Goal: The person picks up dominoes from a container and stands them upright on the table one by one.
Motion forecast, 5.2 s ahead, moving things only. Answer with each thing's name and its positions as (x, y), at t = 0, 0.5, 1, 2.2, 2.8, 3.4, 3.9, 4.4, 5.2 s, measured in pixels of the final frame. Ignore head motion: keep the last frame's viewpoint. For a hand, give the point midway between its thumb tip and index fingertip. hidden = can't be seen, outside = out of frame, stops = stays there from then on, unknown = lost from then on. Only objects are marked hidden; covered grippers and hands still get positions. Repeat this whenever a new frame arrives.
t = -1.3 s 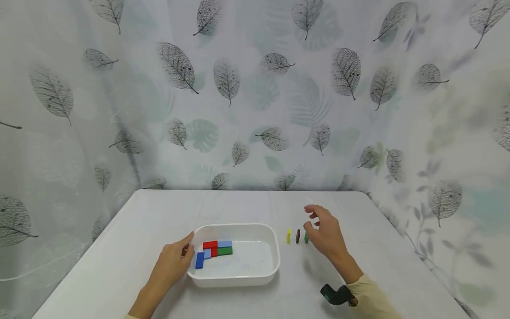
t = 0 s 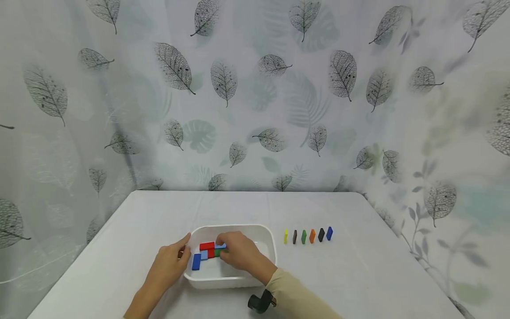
green domino: (218, 253) (222, 259) (224, 257) (226, 254) (224, 249) (237, 235) (241, 226) (261, 220) (282, 233)
right hand: (222, 252) (224, 259) (224, 260) (224, 258) (224, 252) (236, 239) (242, 230) (260, 224) (282, 237)

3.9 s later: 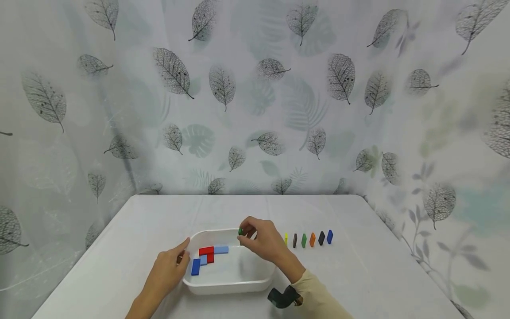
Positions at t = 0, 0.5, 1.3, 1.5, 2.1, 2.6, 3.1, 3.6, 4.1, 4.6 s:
green domino: (241, 231) (261, 225) (282, 238) (284, 241) (285, 249) stops
right hand: (241, 235) (260, 228) (282, 241) (283, 245) (287, 250) (290, 250) (282, 242) (243, 245) (225, 252) (224, 260)

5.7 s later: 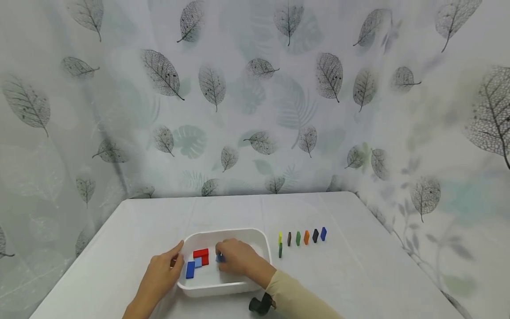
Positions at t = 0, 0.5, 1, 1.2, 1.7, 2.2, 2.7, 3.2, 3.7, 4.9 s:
light blue domino: (219, 259) (225, 250) (231, 243) (238, 238) (259, 235) (278, 233) (286, 238) (289, 243) (290, 246) (290, 250)
right hand: (221, 261) (224, 254) (231, 245) (238, 240) (258, 238) (278, 236) (286, 240) (289, 246) (291, 250) (236, 244)

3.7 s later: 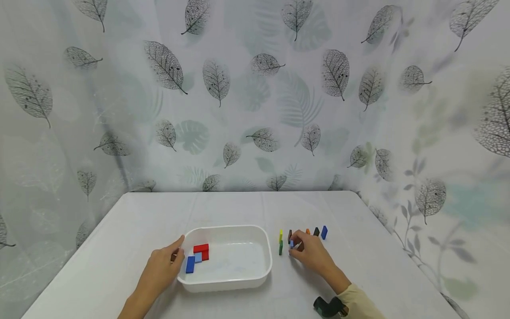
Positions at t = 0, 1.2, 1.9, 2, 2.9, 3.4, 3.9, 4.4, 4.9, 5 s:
red domino: (201, 248) (201, 248) (201, 248) (201, 248) (209, 258) (212, 256) (215, 257) (218, 248) (237, 239) (243, 237)
right hand: (292, 248) (237, 241) (205, 251) (204, 252) (213, 258) (214, 261) (217, 261) (218, 250) (235, 244) (241, 242)

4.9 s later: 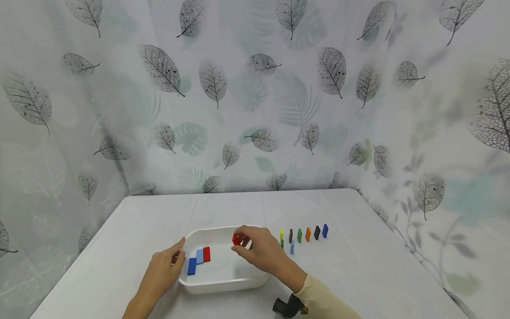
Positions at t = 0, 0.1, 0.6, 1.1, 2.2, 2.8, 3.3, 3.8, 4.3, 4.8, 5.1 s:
red domino: (237, 239) (243, 237) (265, 230) (284, 227) (303, 240) (303, 242) stops
right hand: (235, 244) (241, 242) (264, 234) (283, 231) (302, 244) (303, 247) (304, 246) (306, 242) (267, 237) (224, 248) (216, 251)

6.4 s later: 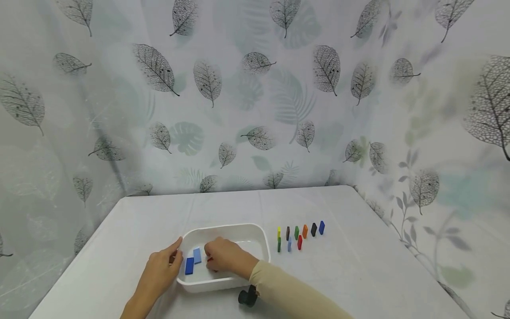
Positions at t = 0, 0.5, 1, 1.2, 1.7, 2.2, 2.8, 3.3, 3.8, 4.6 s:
red domino: (209, 258) (211, 259) (213, 261) (213, 258) (214, 250) (228, 239) (247, 232) (267, 227) (289, 224) (309, 230)
right hand: (212, 263) (214, 266) (214, 263) (214, 262) (212, 253) (225, 243) (244, 236) (265, 231) (288, 227) (308, 231)

